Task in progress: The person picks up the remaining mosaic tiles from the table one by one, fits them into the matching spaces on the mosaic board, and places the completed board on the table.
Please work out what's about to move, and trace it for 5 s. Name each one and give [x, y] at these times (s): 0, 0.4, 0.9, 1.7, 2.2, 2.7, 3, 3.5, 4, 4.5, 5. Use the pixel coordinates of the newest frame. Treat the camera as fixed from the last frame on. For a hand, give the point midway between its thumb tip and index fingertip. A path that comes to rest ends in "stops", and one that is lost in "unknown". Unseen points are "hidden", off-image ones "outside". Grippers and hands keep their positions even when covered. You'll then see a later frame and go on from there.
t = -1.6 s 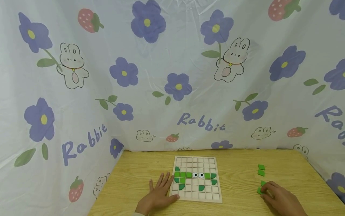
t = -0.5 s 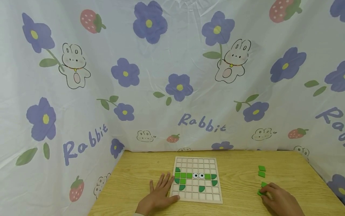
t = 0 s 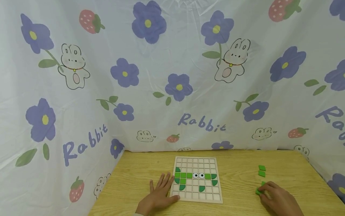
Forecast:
light green square tile: [258, 192] [255, 191] [249, 187] [236, 182] [225, 177] [217, 175] [212, 174] [205, 174] [200, 174] [195, 175] [192, 176]
right hand: [251, 192] [248, 191] [242, 187] [229, 181] [219, 178] [212, 175] [207, 174] [200, 174] [194, 174] [190, 175] [187, 176]

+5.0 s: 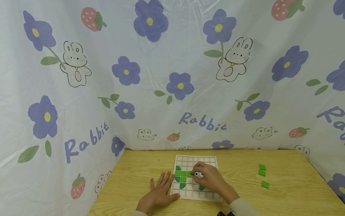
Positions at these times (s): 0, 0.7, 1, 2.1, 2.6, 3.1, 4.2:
right hand: [187, 174] [184, 178] [184, 179] [184, 180] [185, 180] [192, 177] [231, 173]

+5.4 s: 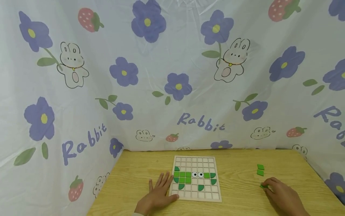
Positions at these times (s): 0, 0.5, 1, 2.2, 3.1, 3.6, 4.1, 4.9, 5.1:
light green square tile: [264, 185] [264, 185] [264, 185] [252, 184] [242, 180] [234, 179] [225, 177] [211, 175] [208, 175]
right hand: [255, 187] [255, 187] [256, 187] [244, 184] [235, 181] [228, 179] [219, 178] [206, 176] [203, 177]

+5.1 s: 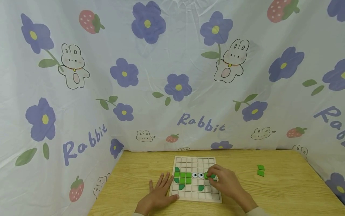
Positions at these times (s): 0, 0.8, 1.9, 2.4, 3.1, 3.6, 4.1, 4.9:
light green square tile: [208, 176] [198, 179] [195, 181] stops
right hand: [203, 177] [192, 179] [188, 181] [189, 182] [191, 180] [202, 175] [214, 172] [243, 169]

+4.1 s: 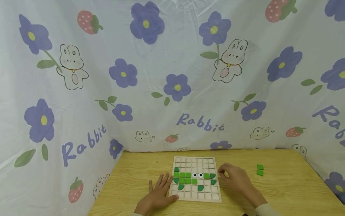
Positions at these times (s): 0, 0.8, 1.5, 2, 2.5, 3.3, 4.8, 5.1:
light green square tile: [260, 172] [260, 172] [260, 173] [261, 174] [261, 175] [255, 174] [230, 172] [225, 172]
right hand: [213, 172] [242, 169] [252, 171] [253, 174] [253, 174] [248, 174] [224, 173] [219, 174]

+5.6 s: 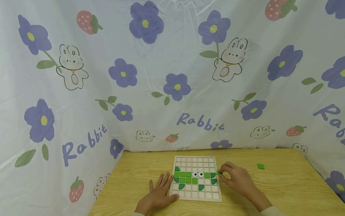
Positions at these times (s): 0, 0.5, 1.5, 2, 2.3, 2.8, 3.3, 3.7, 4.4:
light green square tile: [219, 173] [213, 174] [202, 179] stops
right hand: [213, 174] [206, 175] [196, 180] [195, 181] [196, 180] [196, 181] [196, 181] [198, 179] [219, 173]

